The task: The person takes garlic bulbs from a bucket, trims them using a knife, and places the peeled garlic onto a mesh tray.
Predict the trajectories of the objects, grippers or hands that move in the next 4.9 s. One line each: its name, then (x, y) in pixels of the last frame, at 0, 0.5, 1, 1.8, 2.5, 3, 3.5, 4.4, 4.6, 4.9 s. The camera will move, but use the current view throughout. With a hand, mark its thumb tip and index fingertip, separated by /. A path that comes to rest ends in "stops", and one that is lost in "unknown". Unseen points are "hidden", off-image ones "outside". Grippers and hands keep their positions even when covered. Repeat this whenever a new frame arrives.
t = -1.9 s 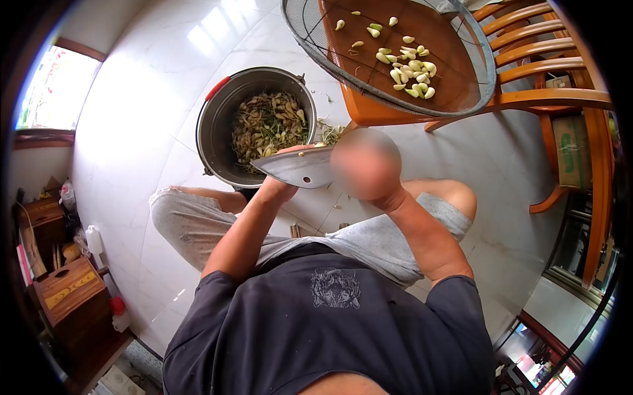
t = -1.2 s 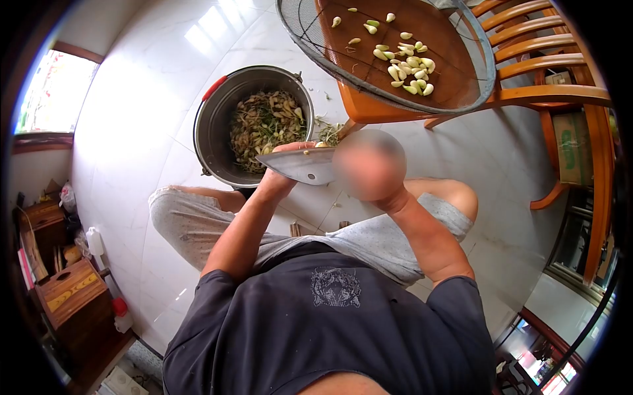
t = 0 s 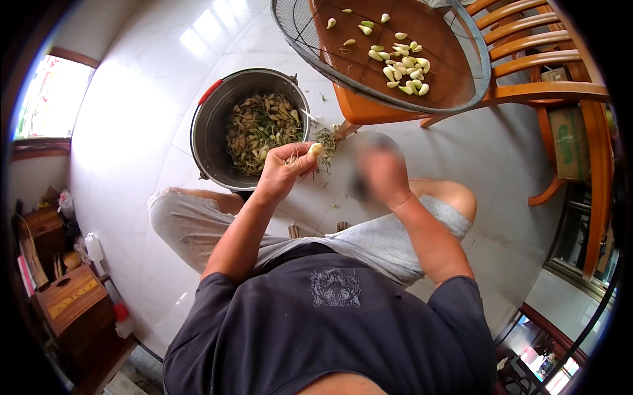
large steel knife: (358, 178) (337, 110) (333, 110) (304, 152) (344, 147) (338, 145) (323, 125) (301, 152) (304, 153) (312, 140)
small garlic bulb: (315, 149) (330, 162) (324, 151) (323, 136) (321, 120) hidden hidden hidden hidden hidden
slender garlic bulb: hidden hidden hidden hidden hidden (314, 112) (290, 140) (304, 146) (307, 147) (312, 150)
left hand: (312, 156)/(318, 145) (328, 169)/(328, 163) (317, 149)/(322, 145) (310, 152)/(309, 154) (320, 120)/(322, 123) (321, 90)/(331, 85) (291, 140)/(290, 132) (309, 146)/(315, 144) (312, 148)/(315, 146) (317, 150)/(314, 148)
right hand: (365, 160)/(361, 156) (338, 151)/(338, 149) (335, 150)/(336, 143) (345, 162)/(339, 150) (357, 157)/(360, 160) (355, 159)/(359, 158) (349, 154)/(348, 146) (345, 163)/(339, 151) (348, 162)/(342, 157) (354, 159)/(352, 157)

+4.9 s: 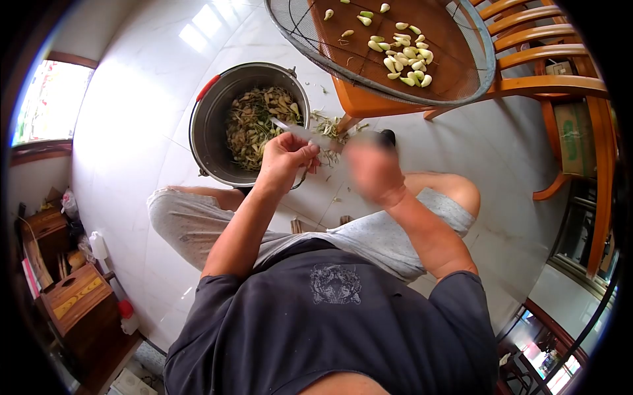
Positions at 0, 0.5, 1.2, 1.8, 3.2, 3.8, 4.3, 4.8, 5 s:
large steel knife: (311, 135) (325, 113) (308, 132) (308, 137) (316, 128) (301, 157) (311, 145) (331, 145) (333, 139)
left hand: (316, 146)/(313, 143) (303, 139)/(300, 133) (310, 139)/(306, 138) (311, 143)/(305, 142) (306, 144)/(308, 139) (303, 141)/(303, 144) (306, 147)/(304, 150) (379, 55)/(376, 61) (295, 17)/(295, 29)
right hand: (354, 154)/(352, 152) (360, 149)/(362, 152) (349, 155)/(343, 147) (347, 158)/(343, 147) (350, 152)/(349, 145) (343, 165)/(336, 151) (350, 158)/(346, 149) (352, 160)/(356, 161) (357, 157)/(361, 158)

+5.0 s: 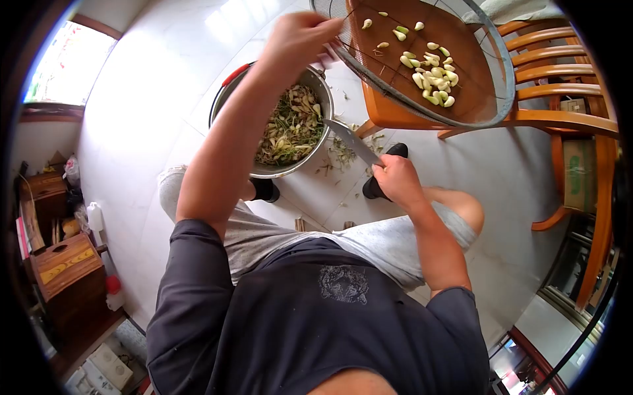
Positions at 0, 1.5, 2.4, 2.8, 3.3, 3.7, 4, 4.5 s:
large steel knife: (355, 144) (349, 132) (324, 113) (323, 118) (317, 128) (317, 136) (318, 137) (354, 124)
greenish garlic bulb: hidden hidden (301, 124) (320, 127) hidden hidden hidden (334, 138)
left hand: (346, 22)/(342, 33) (298, 120)/(299, 116) (295, 125)/(296, 119) (311, 124)/(314, 125) (318, 130)/(320, 132) (318, 133)/(320, 134) (320, 135)/(320, 134) (325, 135)/(330, 128)
right hand: (376, 166)/(379, 166) (372, 156)/(377, 159) (345, 145)/(347, 141) (350, 146)/(350, 139) (351, 152)/(351, 141) (353, 155)/(353, 147) (356, 157)/(354, 144) (374, 154)/(376, 157)

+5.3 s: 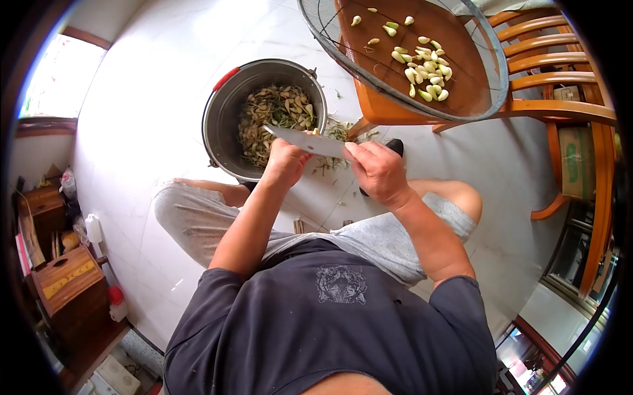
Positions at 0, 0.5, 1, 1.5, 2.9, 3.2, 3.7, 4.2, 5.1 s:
large steel knife: (313, 143) (321, 138) (315, 150) (354, 134) (358, 155) (359, 157) (366, 146) (334, 110) (308, 153)
greenish garlic bulb: (311, 132) (313, 134) (315, 136) (323, 137) hidden hidden (337, 169) (337, 168) hidden
left hand: (313, 137)/(313, 133) (315, 141)/(320, 134) (314, 136)/(322, 137) (325, 141)/(325, 139) (337, 161)/(335, 161) (336, 166)/(333, 167) (343, 173)/(342, 176) (344, 182)/(340, 186) (310, 154)/(317, 157)
right hand: (354, 157)/(350, 145) (364, 156)/(360, 141) (356, 160)/(353, 147) (377, 155)/(378, 155) (372, 167)/(382, 171) (375, 169)/(383, 173) (385, 168)/(392, 172) (337, 154)/(339, 150) (345, 165)/(341, 152)

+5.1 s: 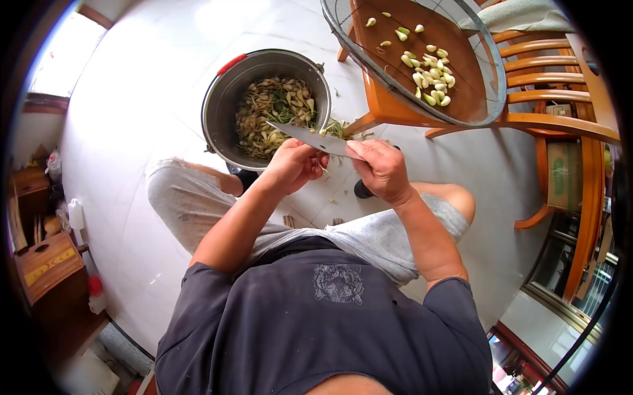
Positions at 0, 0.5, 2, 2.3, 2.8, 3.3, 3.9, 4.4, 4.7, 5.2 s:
large steel knife: (318, 141) (334, 141) (335, 130) (331, 138) (339, 138) (362, 148) (351, 143) (345, 133) (346, 114) (329, 134)
greenish garlic bulb: hidden hidden (335, 141) (340, 136) (350, 127) (364, 116) hidden hidden hidden hidden
left hand: (319, 143)/(326, 147) (336, 144)/(339, 151) (331, 137)/(331, 134) (332, 139)/(333, 134) (333, 141)/(332, 134) (359, 119)/(358, 113) (281, 91)/(281, 94) (292, 97)/(286, 95) (309, 108)/(308, 106) (336, 139)/(338, 139)
right hand: (355, 157)/(352, 144) (369, 158)/(368, 146) (368, 157)/(368, 148) (366, 158)/(367, 148) (370, 160)/(372, 150) (373, 162)/(379, 169) (373, 164)/(379, 170) (369, 153)/(373, 160) (372, 142)/(372, 140) (367, 158)/(367, 143)

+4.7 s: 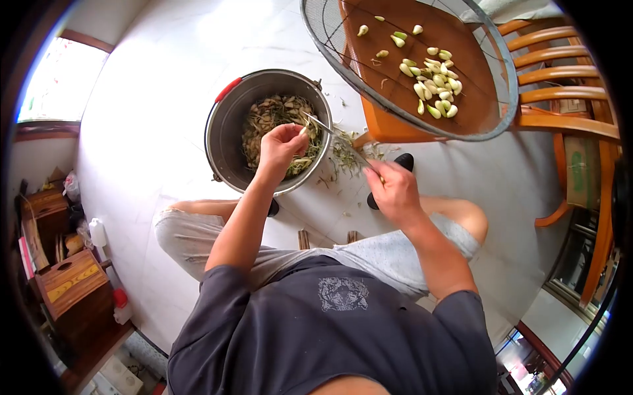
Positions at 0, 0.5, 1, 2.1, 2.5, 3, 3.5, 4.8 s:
large steel knife: (341, 141) (323, 168) (333, 172) (343, 154) (340, 157) (365, 166) (363, 167) (348, 151)
small garlic bulb: (303, 130) hidden hidden (331, 153) (339, 160) (343, 132) (408, 90) (408, 90)
left hand: (306, 135)/(305, 132) (332, 170)/(334, 170) (339, 173)/(340, 169) (328, 156)/(325, 156) (336, 160)/(334, 161) (343, 143)/(337, 142) (310, 80)/(307, 86) (295, 125)/(295, 123)
right hand: (370, 171)/(371, 167) (365, 189)/(364, 174) (370, 189)/(371, 180) (371, 184)/(371, 177) (372, 184)/(371, 175) (383, 188)/(390, 192) (384, 191)/(390, 193) (374, 178)/(377, 179)

